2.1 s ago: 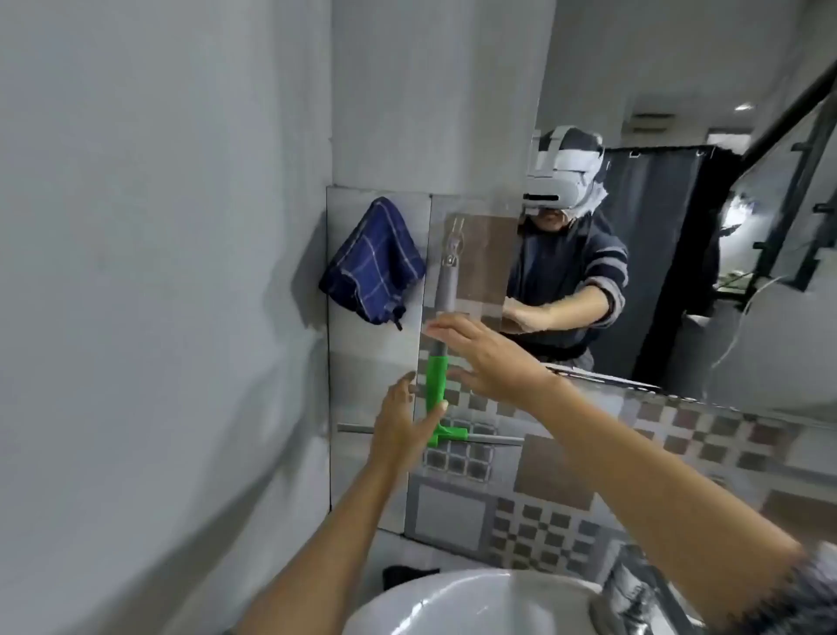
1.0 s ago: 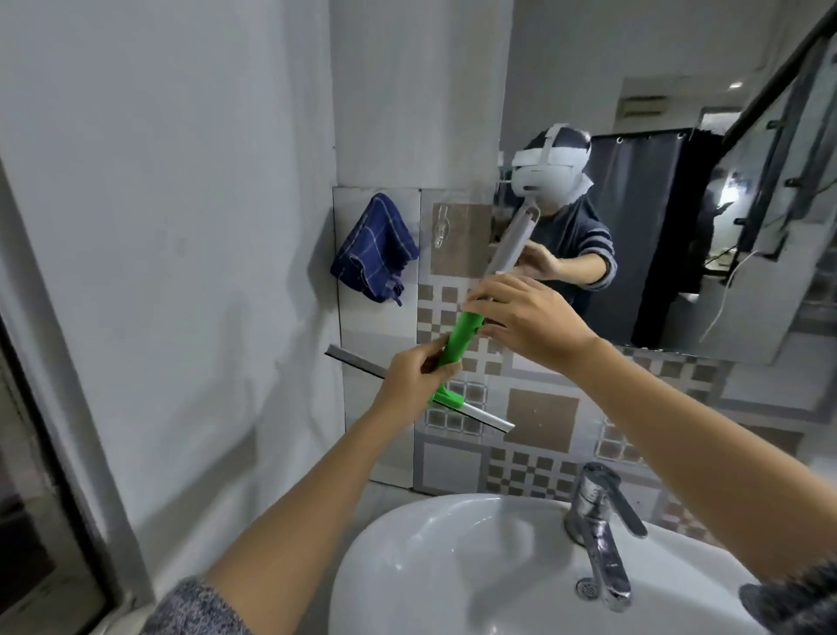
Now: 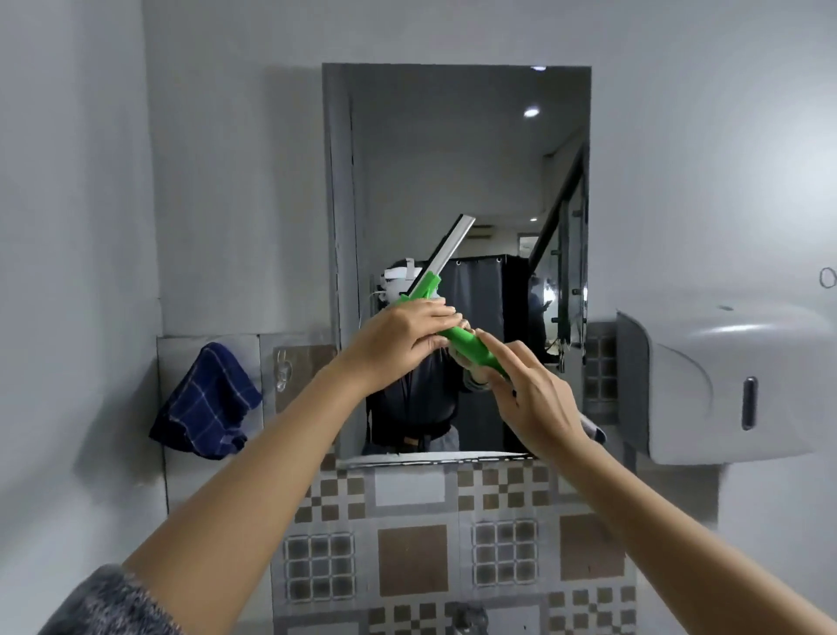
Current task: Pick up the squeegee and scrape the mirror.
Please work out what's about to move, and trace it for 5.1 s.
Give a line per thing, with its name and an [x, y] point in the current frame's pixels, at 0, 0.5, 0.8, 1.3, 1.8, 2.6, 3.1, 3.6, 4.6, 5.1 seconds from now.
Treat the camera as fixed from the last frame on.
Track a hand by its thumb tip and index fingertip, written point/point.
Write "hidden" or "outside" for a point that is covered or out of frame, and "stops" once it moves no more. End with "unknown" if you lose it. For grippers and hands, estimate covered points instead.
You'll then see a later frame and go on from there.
green and gray squeegee: [468, 346] [417, 190] [386, 157] [374, 145] [420, 141] [530, 166] [547, 193] [529, 243] [406, 252] [432, 259]
left hand: [443, 337]/[456, 308] [366, 293]/[340, 272] [400, 302]/[366, 271] [402, 323]/[370, 277] [402, 323]/[369, 278] [402, 329]/[367, 280] [403, 328]/[369, 278] [382, 328]/[348, 278] [381, 358]/[364, 306] [398, 368]/[371, 316]
right hand: [484, 366]/[477, 326] [431, 194]/[421, 166] [401, 157]/[390, 137] [388, 140]/[375, 126] [435, 133]/[416, 128] [548, 169]/[534, 150] [563, 204]/[550, 194] [528, 258]/[528, 242] [404, 270]/[424, 251] [444, 277]/[451, 245]

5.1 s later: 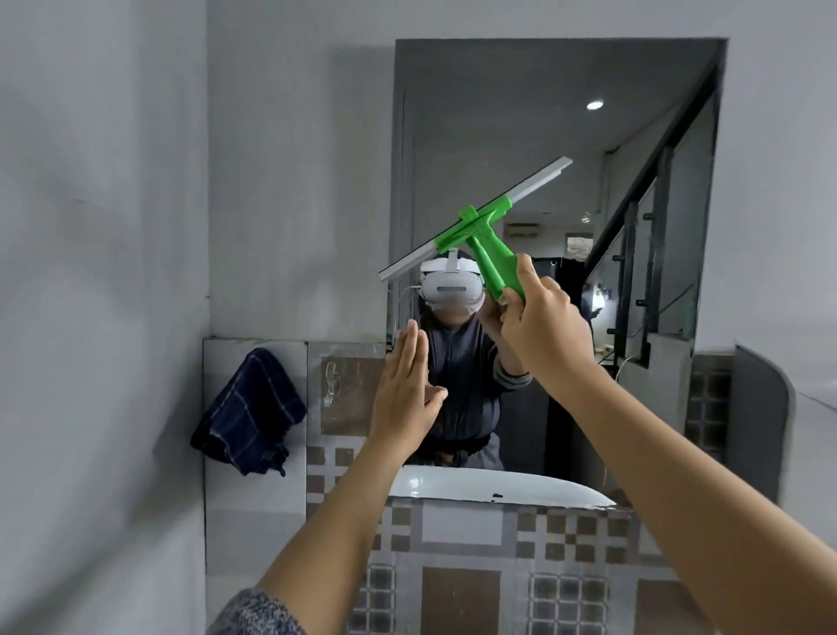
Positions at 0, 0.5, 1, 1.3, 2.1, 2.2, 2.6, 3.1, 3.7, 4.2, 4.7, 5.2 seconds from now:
green and gray squeegee: [497, 266] [540, 254] [622, 292] [624, 305] [588, 386] [572, 392] [493, 358] [470, 356] [495, 358] [559, 376] [637, 420] [627, 447]
left hand: [446, 387]/[419, 327] [434, 383]/[406, 323] [436, 383]/[405, 321] [425, 388]/[406, 324] [414, 403]/[402, 340] [419, 408]/[402, 343] [417, 418]/[393, 354] [415, 420]/[386, 366] [418, 429]/[389, 380] [416, 412]/[390, 372] [423, 299]/[401, 254] [423, 293]/[403, 244]
right hand: [511, 288]/[522, 250] [557, 267]/[552, 226] [637, 314]/[634, 272] [640, 330]/[639, 288] [574, 410]/[576, 400] [560, 413]/[560, 406] [475, 369]/[485, 359] [461, 384]/[484, 351] [502, 388]/[512, 349] [580, 402]/[573, 358] [648, 457]/[654, 413] [626, 481]/[646, 443]

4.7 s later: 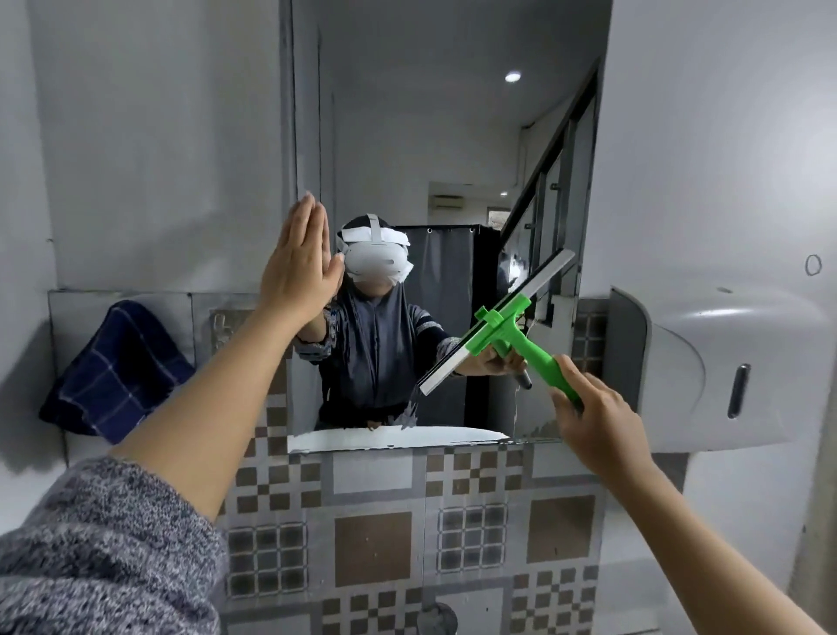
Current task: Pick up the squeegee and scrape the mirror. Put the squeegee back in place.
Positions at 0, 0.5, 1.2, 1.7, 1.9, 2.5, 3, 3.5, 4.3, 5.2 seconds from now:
green and gray squeegee: [543, 363] [534, 388] [475, 418] [390, 394] [384, 398] [359, 421] [448, 424] [533, 451] [553, 509] [510, 527]
left hand: [338, 251]/[312, 201] [338, 245]/[313, 190] [320, 264]/[312, 215] [297, 262]/[298, 213] [297, 262]/[299, 214] [302, 285]/[298, 233] [319, 307]/[298, 258] [330, 328]/[297, 281] [346, 397]/[317, 347] [466, 517]/[484, 481]
right hand: [551, 394]/[557, 355] [533, 418]/[550, 384] [463, 437]/[479, 426] [369, 415]/[413, 395] [365, 423]/[407, 398] [359, 453]/[387, 409] [464, 445]/[458, 396] [542, 477]/[541, 435] [551, 530]/[562, 493] [532, 535]/[507, 482]

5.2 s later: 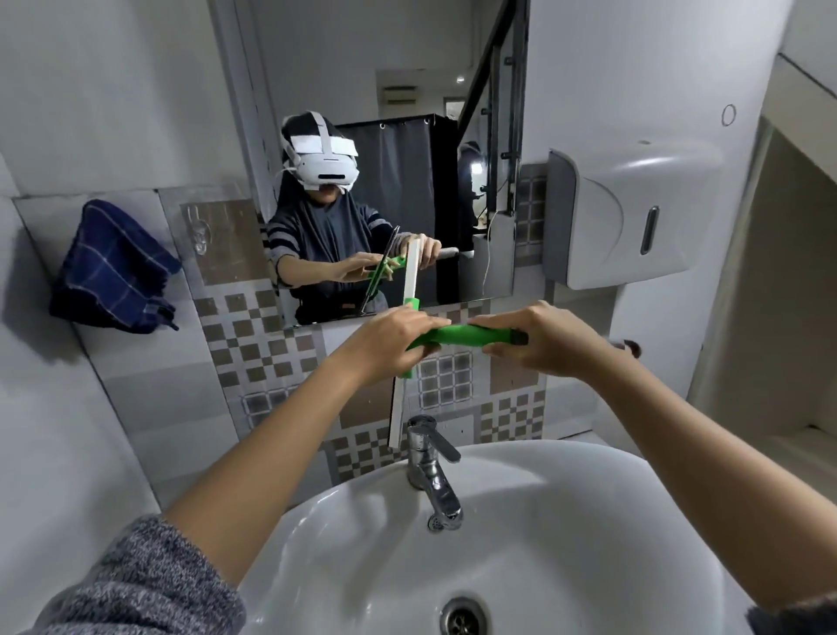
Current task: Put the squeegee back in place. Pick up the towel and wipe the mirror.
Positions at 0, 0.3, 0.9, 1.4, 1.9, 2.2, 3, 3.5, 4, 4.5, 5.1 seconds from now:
green and gray squeegee: [464, 335] [418, 314] [266, 340] [200, 381] [200, 366] [209, 366] [220, 361] stops
navy plaid towel: [115, 268] [115, 268] [115, 268] [115, 268] [115, 268] [115, 268] [115, 268] [115, 268] [102, 272] [121, 270] [226, 303]
left hand: [433, 342]/[445, 316] [403, 329]/[404, 299] [260, 379]/[245, 352] [230, 428]/[193, 385] [226, 407]/[190, 369] [238, 403]/[204, 369] [235, 391]/[218, 364] [46, 254]/[40, 239] [83, 221]/[96, 198] [86, 204]/[91, 191] [176, 235]/[184, 228]
right hand: [481, 341]/[462, 310] [447, 317]/[433, 287] [269, 331]/[317, 275] [203, 381]/[216, 308] [202, 371]/[210, 307] [212, 371]/[218, 311] [225, 362]/[221, 312] [173, 259]/[165, 235] [78, 253]/[101, 231] [135, 206]/[101, 204] [238, 221]/[201, 211]

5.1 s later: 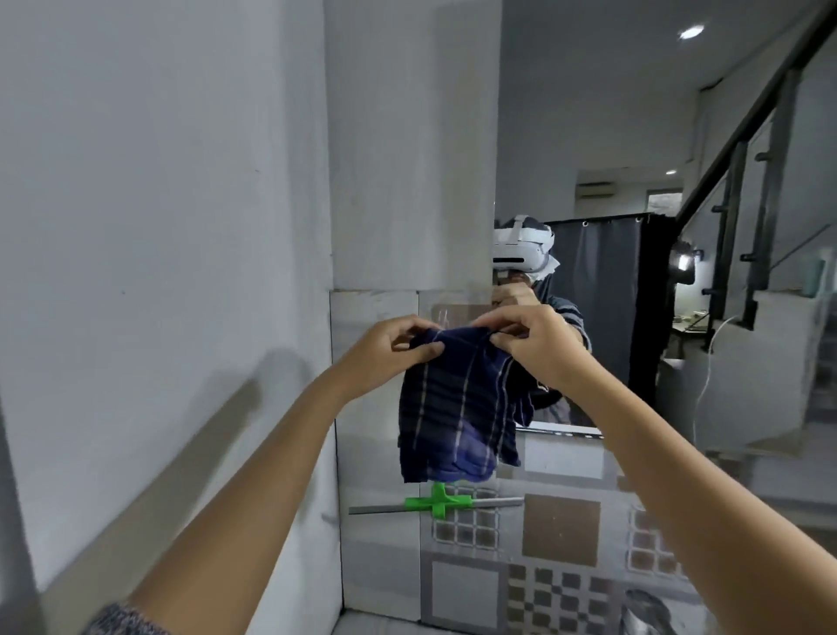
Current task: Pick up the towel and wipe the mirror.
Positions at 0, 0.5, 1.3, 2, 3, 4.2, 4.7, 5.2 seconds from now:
navy plaid towel: [460, 403] [615, 417] [698, 260] [670, 155] [772, 44] [593, 149] [788, 205] [586, 207]
left hand: [444, 343]/[447, 335] [630, 355]/[624, 349] [740, 193]/[752, 192] [560, 230]/[552, 186] [568, 266]/[559, 221] [542, 277]/[525, 236] [556, 308]/[527, 260] [545, 342]/[514, 289]
right hand: [493, 335]/[465, 323] [665, 408]/[653, 374] [666, 255]/[765, 231] [612, 134]/[650, 84] [695, 30]/outside [547, 183]/[534, 138] [737, 178]/[793, 136] [538, 205]/[558, 158]

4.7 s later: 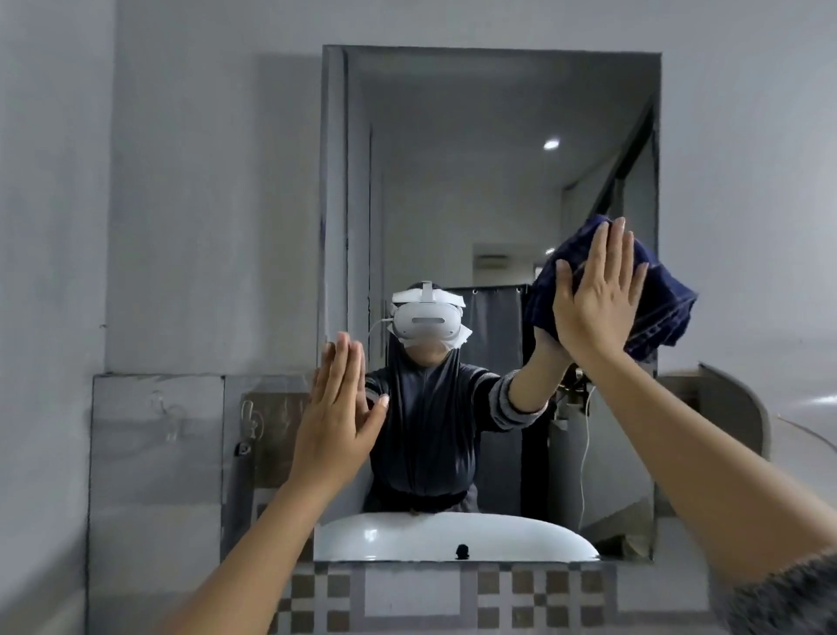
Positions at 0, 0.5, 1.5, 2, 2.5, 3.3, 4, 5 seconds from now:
navy plaid towel: [611, 288] [423, 280] [549, 406] [386, 371] [608, 390] [403, 474] [561, 555] [410, 550]
left hand: [389, 398]/[356, 339] [380, 441]/[341, 375] [386, 477]/[336, 408] [380, 518]/[336, 438] [361, 465]/[331, 404] [356, 352]/[335, 305] [367, 373]/[343, 335] [329, 537]/[328, 521]
right hand: [563, 259]/[605, 223] [366, 275]/[387, 224] [510, 371]/[560, 345] [334, 395]/[321, 347] [551, 389]/[562, 337] [347, 485]/[343, 434] [528, 521]/[574, 496] [352, 554]/[359, 504]

